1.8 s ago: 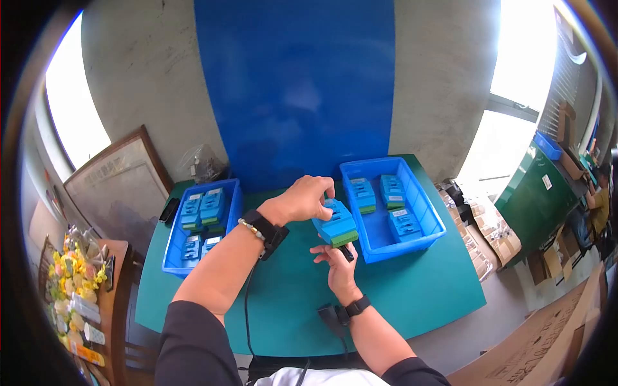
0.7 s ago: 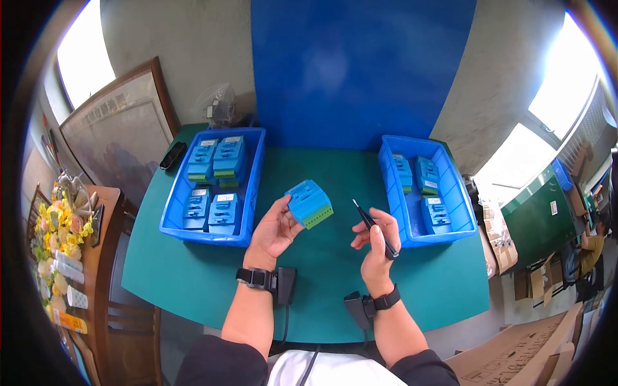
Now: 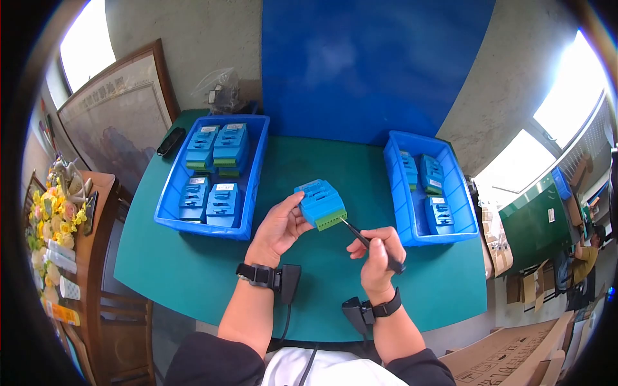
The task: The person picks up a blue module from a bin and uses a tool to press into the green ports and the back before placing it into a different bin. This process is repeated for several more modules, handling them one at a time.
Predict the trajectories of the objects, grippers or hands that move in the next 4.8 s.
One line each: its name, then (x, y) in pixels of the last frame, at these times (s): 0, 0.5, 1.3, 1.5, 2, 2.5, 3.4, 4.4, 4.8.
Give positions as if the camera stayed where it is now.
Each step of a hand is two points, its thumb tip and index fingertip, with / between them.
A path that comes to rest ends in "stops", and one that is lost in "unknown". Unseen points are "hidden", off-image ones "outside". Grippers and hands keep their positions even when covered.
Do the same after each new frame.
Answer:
blue module with green ports: (322, 205) (324, 205) (324, 205) (323, 203) (340, 215) (337, 213) (318, 199) (320, 193) (321, 192)
black pen-shaped tool: (374, 247) (369, 254) (378, 245) (380, 246) (375, 229) (374, 228) hidden (360, 251) (372, 246)
left hand: (300, 193)/(312, 195) (300, 194)/(312, 196) (301, 194)/(313, 197) (300, 194)/(312, 193) (326, 212)/(329, 196) (315, 199)/(338, 220) (310, 196)/(301, 181) (322, 211)/(294, 169) (325, 215)/(298, 167)
right hand: (375, 237)/(365, 235) (368, 241)/(359, 239) (380, 234)/(369, 232) (383, 234)/(373, 233) (356, 220)/(367, 208) (351, 229)/(369, 215) unknown

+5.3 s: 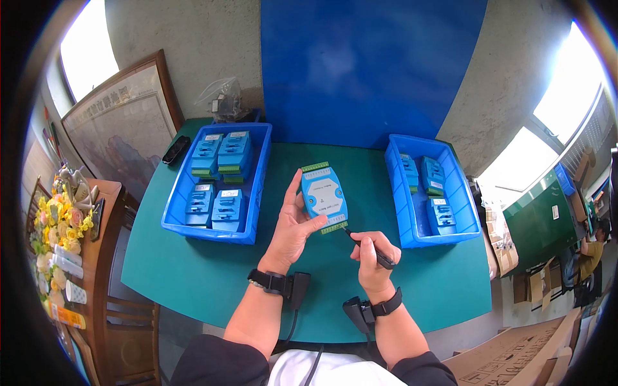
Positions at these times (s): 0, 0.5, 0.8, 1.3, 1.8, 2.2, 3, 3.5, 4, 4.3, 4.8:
blue module with green ports: (324, 197) (327, 199) (326, 199) (326, 199) (291, 190) (232, 199) stops
blue module with green ports: (441, 215) (441, 215) (441, 215) (441, 215) (441, 215) (441, 215) (441, 215) (437, 211) (440, 196) (426, 181) (343, 204)
black pen-shaped tool: (370, 249) (362, 254) (364, 255) (377, 248) (381, 231) (381, 232) (460, 199) (448, 207) (455, 198) (452, 188) (414, 203)
right hand: (364, 236)/(355, 238) (353, 242)/(345, 243) (358, 243)/(348, 243) (378, 237)/(365, 237) (375, 223)/(374, 215) (373, 224)/(372, 218) (449, 190)/(455, 185) (431, 220)/(448, 201) (437, 211)/(455, 189) (424, 192)/(446, 175) (359, 203)/(357, 195)

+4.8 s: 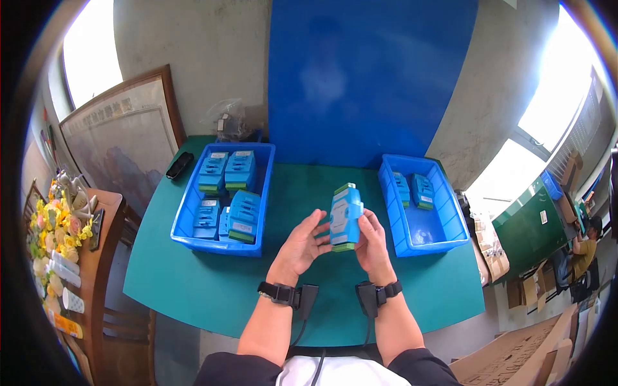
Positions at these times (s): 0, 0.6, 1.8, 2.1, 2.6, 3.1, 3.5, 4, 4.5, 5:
blue module with green ports: (345, 217) (314, 217) (299, 217) (314, 212) (344, 221) (327, 213) (329, 214) (336, 217) (343, 225) (309, 217)
black pen-shaped tool: (408, 214) (368, 231) (370, 239) (367, 228) (373, 230) (376, 242) (371, 245) (387, 230) (369, 226) (371, 240)
left hand: (314, 210)/(328, 212) (293, 206)/(316, 208) (280, 209)/(308, 203) (295, 209)/(323, 204) (332, 229)/(335, 219) (323, 225)/(317, 212) (327, 228)/(318, 212) (330, 237)/(325, 212) (322, 217)/(349, 221) (290, 210)/(312, 209)
right hand: (359, 216)/(356, 210) (390, 222)/(364, 222) (375, 231)/(363, 231) (358, 224)/(361, 215) (359, 225)/(368, 215) (379, 230)/(366, 231) (371, 235)/(360, 234) (373, 229)/(383, 218) (346, 236)/(360, 219) (375, 231)/(364, 234)

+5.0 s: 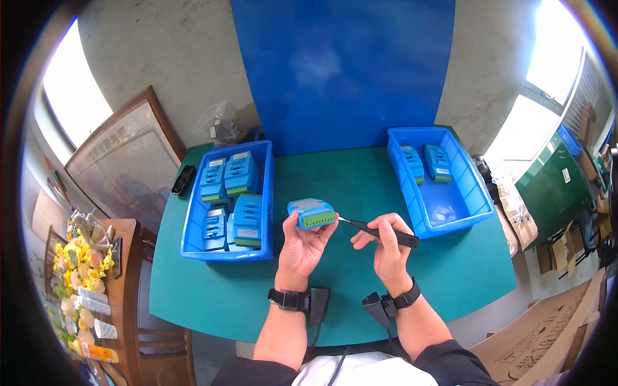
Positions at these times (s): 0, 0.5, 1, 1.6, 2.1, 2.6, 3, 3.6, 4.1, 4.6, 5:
blue module with green ports: (312, 213) (314, 212) (315, 211) (322, 221) (218, 208) (216, 224) stops
blue module with green ports: (412, 164) (412, 164) (412, 164) (412, 164) (412, 164) (412, 164) (412, 164) (423, 179) (418, 178) (378, 197) (346, 211)
black pen-shaped tool: (380, 232) (374, 239) (383, 236) (390, 222) (387, 219) (388, 218) (382, 219) hidden hidden (380, 217) (378, 220)
left hand: (291, 209)/(315, 203) (310, 219)/(314, 202) (326, 232)/(309, 200) (336, 233)/(314, 202) (240, 221)/(206, 188) (225, 237)/(208, 203) (428, 149)/(410, 144) (424, 164)/(424, 158) (412, 171)/(415, 162) (322, 218)/(308, 196) (291, 253)/(298, 222)
right hand: (383, 221)/(372, 225) (368, 227)/(358, 237) (385, 217)/(374, 235) (396, 207)/(386, 219) (384, 208)/(379, 215) (382, 208)/(377, 213) (373, 212)/(369, 218) (374, 209)/(368, 217) (418, 197)/(391, 194) (364, 218)/(372, 206) (362, 221)/(369, 209)

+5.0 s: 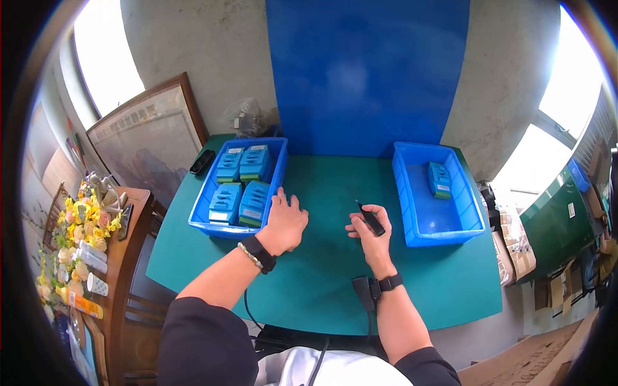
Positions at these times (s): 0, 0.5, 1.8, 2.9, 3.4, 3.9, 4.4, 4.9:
blue module with green ports: (342, 207) (309, 217) (322, 204) (318, 202) (329, 209) (333, 212) (329, 209) (331, 217)
black pen-shaped tool: (370, 219) (362, 219) (342, 247) (373, 228) (373, 230) (365, 238) (380, 231) (370, 238)
left hand: (287, 238)/(299, 211) (317, 224)/(311, 197) (302, 195)/(320, 195) (313, 211)/(316, 195) (334, 232)/(332, 202) stops
right hand: (355, 218)/(363, 208) (346, 219)/(354, 209) (337, 241)/(330, 232) (359, 222)/(367, 212) (357, 221)/(363, 217) (350, 228)/(353, 225) (368, 224)/(379, 216) (355, 230)/(367, 225)

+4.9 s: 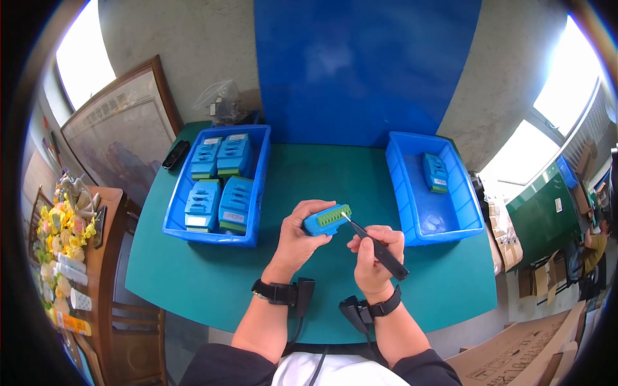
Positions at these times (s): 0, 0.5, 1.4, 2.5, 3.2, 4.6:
blue module with green ports: (326, 220) (325, 219) (324, 202) (315, 202) (346, 228) (305, 164)
black pen-shaped tool: (377, 248) (383, 244) (360, 232) (373, 248) (373, 239) (378, 228)
left hand: (332, 237)/(331, 205) (330, 238)/(331, 205) (311, 220)/(308, 186) (311, 233)/(292, 177) (335, 250)/(341, 196) (313, 180)/(274, 126)
right hand: (360, 239)/(373, 233) (370, 232)/(382, 228) (335, 231)/(348, 218) (363, 231)/(355, 235) (361, 228)/(368, 221) (368, 218)/(368, 214)

